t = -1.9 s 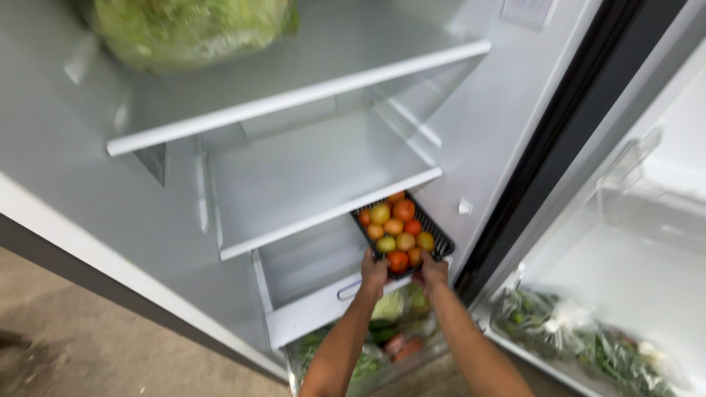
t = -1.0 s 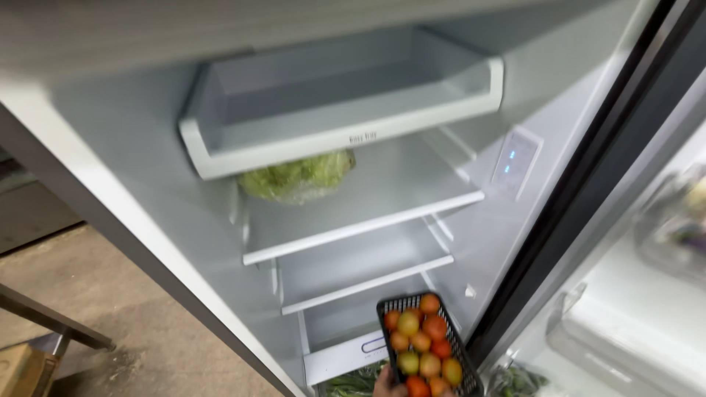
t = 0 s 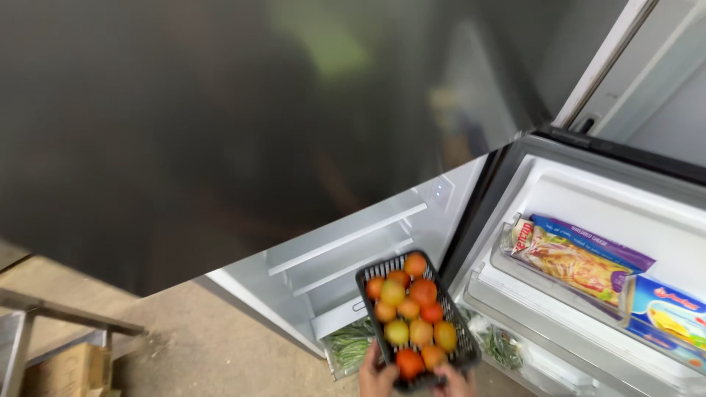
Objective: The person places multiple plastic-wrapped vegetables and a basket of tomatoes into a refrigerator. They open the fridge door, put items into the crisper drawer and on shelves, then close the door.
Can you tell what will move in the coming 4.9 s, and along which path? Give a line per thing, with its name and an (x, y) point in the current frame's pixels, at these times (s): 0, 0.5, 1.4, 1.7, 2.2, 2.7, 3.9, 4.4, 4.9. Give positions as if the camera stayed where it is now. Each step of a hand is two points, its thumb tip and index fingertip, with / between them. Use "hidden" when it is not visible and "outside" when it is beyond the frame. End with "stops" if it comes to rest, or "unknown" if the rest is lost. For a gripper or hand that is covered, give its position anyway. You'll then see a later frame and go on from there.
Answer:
black basket of tomatoes: (414, 319) (387, 230) (397, 190) (413, 198) (413, 198) hidden hidden hidden hidden
left hand: (394, 358)/(382, 326) (367, 264)/(358, 244) (387, 232)/(372, 215) (378, 293)/(377, 280) outside outside unknown
right hand: (439, 349)/(449, 343) (405, 260)/(420, 262) (398, 200)/(409, 194) (409, 214)/(416, 202) (414, 372)/(409, 357) outside unknown

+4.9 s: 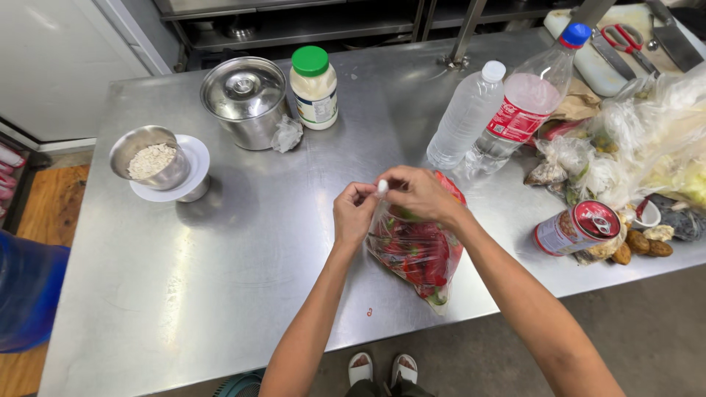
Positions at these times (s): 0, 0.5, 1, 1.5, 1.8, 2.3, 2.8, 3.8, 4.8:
left hand: (378, 193)/(378, 189) (385, 190)/(384, 190) (379, 192)/(380, 192) (369, 180)/(366, 183) (384, 199)/(385, 189) (385, 200)/(388, 199) (379, 201)/(381, 205) (387, 233)/(389, 227) (363, 213)/(360, 195)
right hand: (383, 193)/(380, 185) (397, 181)/(391, 178) (391, 193)/(397, 190) (394, 192)/(402, 189) (397, 194)/(399, 186) (395, 197)/(403, 194) (391, 196)/(392, 196) (397, 216)/(393, 211) (388, 192)/(392, 187)

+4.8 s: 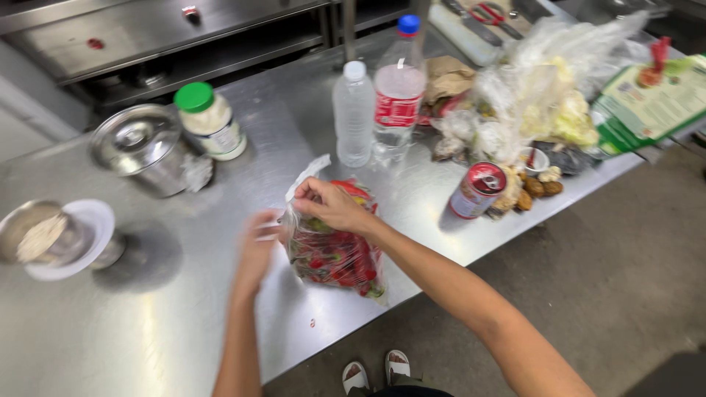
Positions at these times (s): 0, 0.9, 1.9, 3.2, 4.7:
clear plastic bag of red peppers: (334, 243) (329, 223) (326, 223) (332, 227) (333, 227)
left hand: (279, 225)/(273, 210) (237, 289)/(236, 283) (287, 286)/(282, 278) (282, 257)/(274, 247) (278, 207)/(287, 209)
right hand: (295, 200)/(300, 194) (343, 175)/(332, 173) (377, 243)/(355, 232) (378, 219)/(381, 207) (335, 190)/(334, 182)

